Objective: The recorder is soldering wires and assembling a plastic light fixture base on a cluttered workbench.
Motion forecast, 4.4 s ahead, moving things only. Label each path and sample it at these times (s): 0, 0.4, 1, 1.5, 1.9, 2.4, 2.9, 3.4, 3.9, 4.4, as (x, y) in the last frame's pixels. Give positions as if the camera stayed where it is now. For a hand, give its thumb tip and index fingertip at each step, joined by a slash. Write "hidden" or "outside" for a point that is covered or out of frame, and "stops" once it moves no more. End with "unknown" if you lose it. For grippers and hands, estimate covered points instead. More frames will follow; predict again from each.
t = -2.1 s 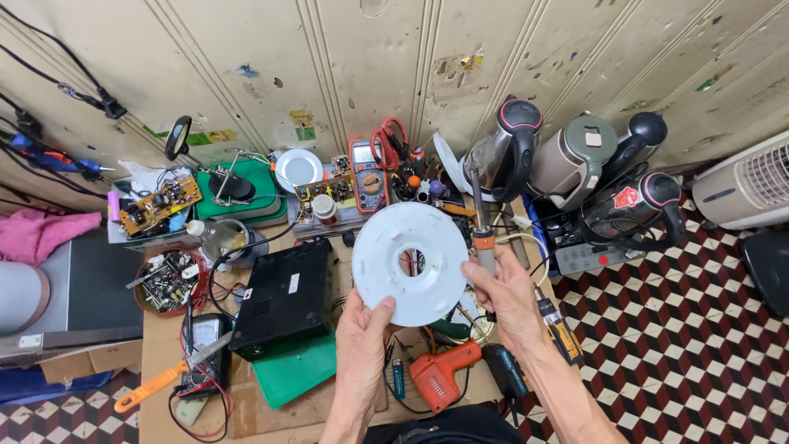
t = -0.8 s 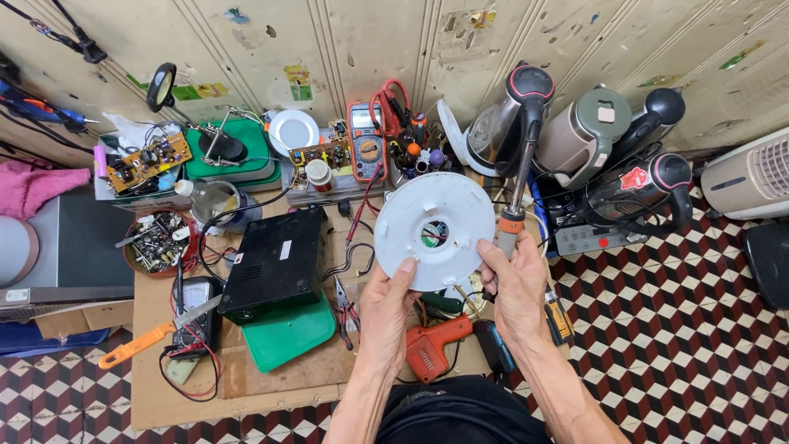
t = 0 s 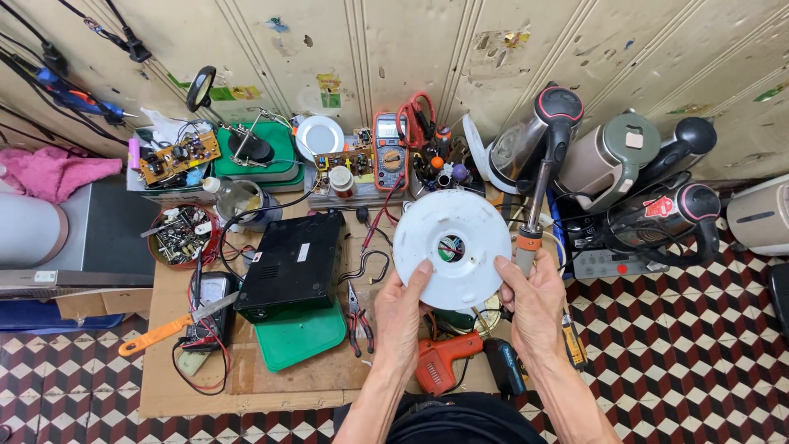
white round plastic fixture base: (451, 249) (458, 251) (452, 256) (449, 259) (418, 243) (409, 243) (411, 244) (414, 246) stops
soldering iron with gray and orange handle: (529, 239) (522, 240) (522, 242) (523, 244) (505, 298) (488, 304) (488, 311) stops
left hand: (424, 267)/(433, 258) (442, 273)/(443, 259) (434, 271)/(432, 254) (462, 289)/(460, 261) (436, 271)/(421, 246) (426, 271)/(415, 254) (428, 271)/(417, 256) (430, 273)/(422, 256) stops
right hand: (500, 262)/(513, 252) (495, 262)/(505, 256) (498, 265)/(507, 255) (502, 266)/(508, 258) (511, 317)/(514, 300) (495, 325)/(499, 301) (496, 330)/(494, 309) stops

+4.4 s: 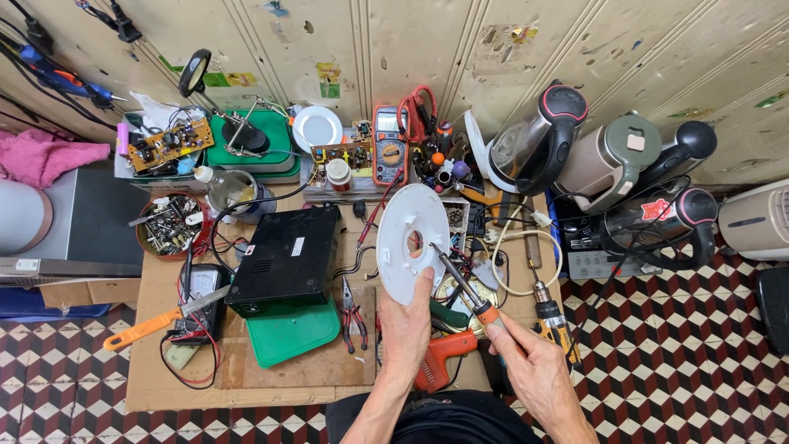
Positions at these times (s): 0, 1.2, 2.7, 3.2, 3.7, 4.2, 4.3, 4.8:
soldering iron with gray and orange handle: (486, 313) (493, 315) (497, 302) (490, 302) stops
left hand: (428, 273)/(420, 255) (422, 270)/(418, 255) (408, 270)/(416, 270) (413, 272)/(420, 271) (412, 274)/(420, 274) (416, 274)/(418, 260) stops
right hand: (493, 329)/(490, 309) (498, 330)/(505, 314) (506, 321)/(502, 302) (502, 316)/(495, 298) (504, 316)/(495, 301) (504, 316)/(490, 304) stops

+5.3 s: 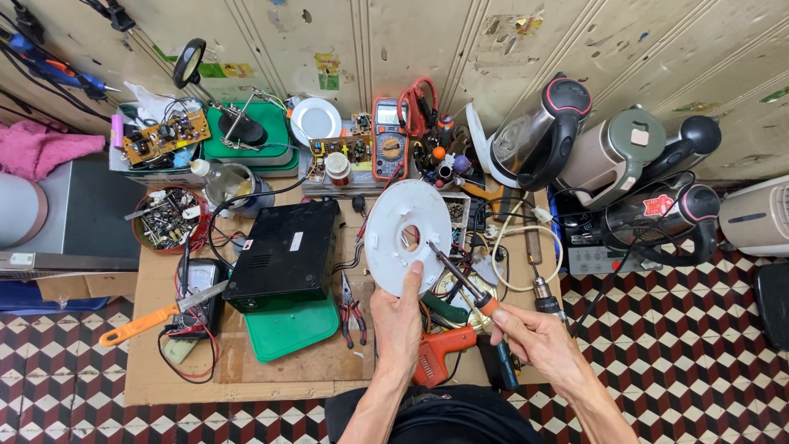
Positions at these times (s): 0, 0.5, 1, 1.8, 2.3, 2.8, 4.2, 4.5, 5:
soldering iron with gray and orange handle: (487, 305) (496, 303) (485, 301) (479, 305) (479, 306) (514, 303) (500, 303) stops
left hand: (416, 267)/(420, 254) (410, 266)/(417, 259) (415, 270)/(421, 264) (423, 271)/(432, 278) (423, 272)/(430, 278) (416, 267)/(424, 265) stops
right hand: (499, 313)/(488, 325) (504, 322)/(502, 290) (489, 326)/(492, 291) (483, 329)/(485, 293) (485, 330)/(485, 294) (515, 327)/(520, 294) (517, 314)/(504, 301) stops

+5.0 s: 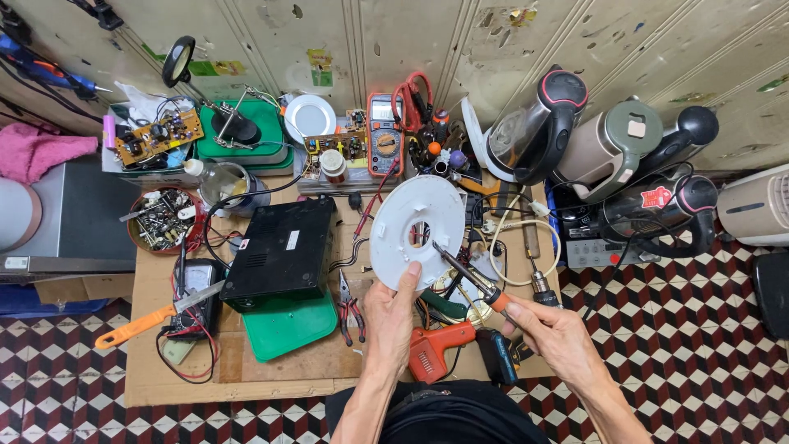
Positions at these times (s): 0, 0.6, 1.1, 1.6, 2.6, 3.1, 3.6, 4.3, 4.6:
white round plastic fixture base: (418, 233) (421, 233) (402, 229) (400, 231) (407, 231) (402, 228) (405, 232) (409, 228) (406, 222)
soldering iron with gray and orange handle: (496, 298) (499, 300) (498, 310) (487, 303) (478, 300) (486, 302) (488, 299) (485, 299) (484, 305)
right hand: (513, 308)/(500, 299) (514, 307)/(501, 301) (515, 318)/(501, 322) (490, 326)/(494, 292) (482, 325)/(486, 289) (494, 323)/(498, 289) (494, 322)/(497, 287) (490, 323)/(494, 289) (490, 327)/(496, 293)

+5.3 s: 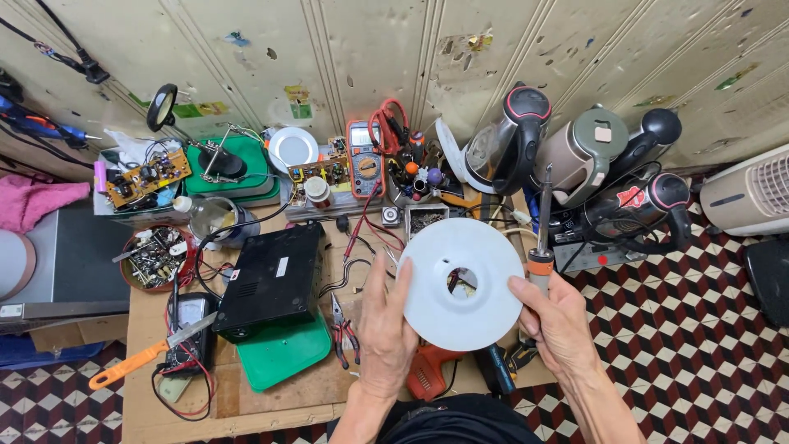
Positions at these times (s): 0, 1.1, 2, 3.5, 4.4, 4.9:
white round plastic fixture base: (461, 284) (450, 287) (441, 289) stops
soldering iron with gray and orange handle: (540, 263) (524, 266) (511, 269) (510, 273) (514, 270) (515, 269)
left hand: (416, 302)/(420, 269) (429, 273)/(437, 266) (423, 272)/(426, 268) (420, 281)/(409, 259) (423, 288)/(420, 264) (425, 284)/(419, 258)
right hand: (517, 281)/(508, 273) (500, 284)/(496, 281) (489, 287)/(488, 281) (488, 291)/(487, 286) (490, 288)/(488, 277) (490, 285)/(488, 277)

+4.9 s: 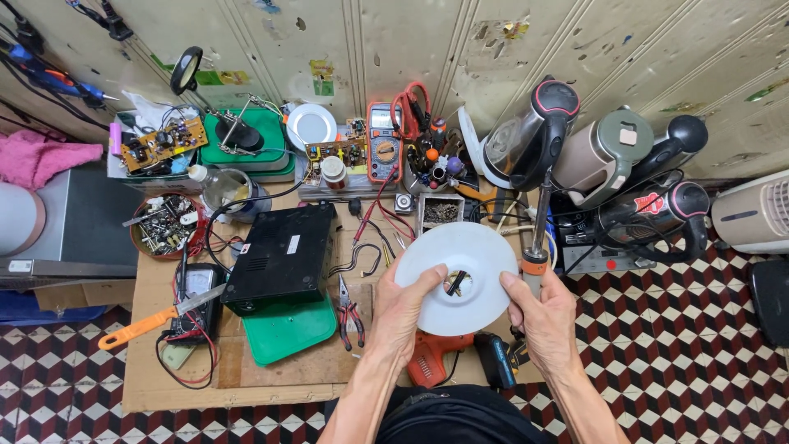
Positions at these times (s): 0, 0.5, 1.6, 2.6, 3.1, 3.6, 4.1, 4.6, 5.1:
white round plastic fixture base: (457, 280) (463, 282) (460, 280) (457, 283) (463, 279) (410, 238) (380, 232) (386, 233) (389, 236)
soldering iron with gray and orange handle: (534, 263) (539, 263) (535, 263) (529, 264) (535, 261) (522, 240) (473, 293) (472, 291) (467, 297)
left hand: (443, 270)/(436, 243) (446, 278)/(446, 253) (445, 276)/(441, 251) (442, 277)/(442, 256) (417, 286)/(401, 249) (423, 279)/(414, 238) (401, 263)/(380, 229) (408, 262)/(395, 234) (409, 262)/(398, 237)
right hand: (507, 277)/(504, 268) (512, 276)/(510, 268) (508, 277)/(507, 270) (505, 280)/(502, 272) (511, 275)/(507, 269) (523, 254)/(502, 248) (473, 311)/(475, 277) (472, 306)/(473, 276) (469, 312)/(470, 282)

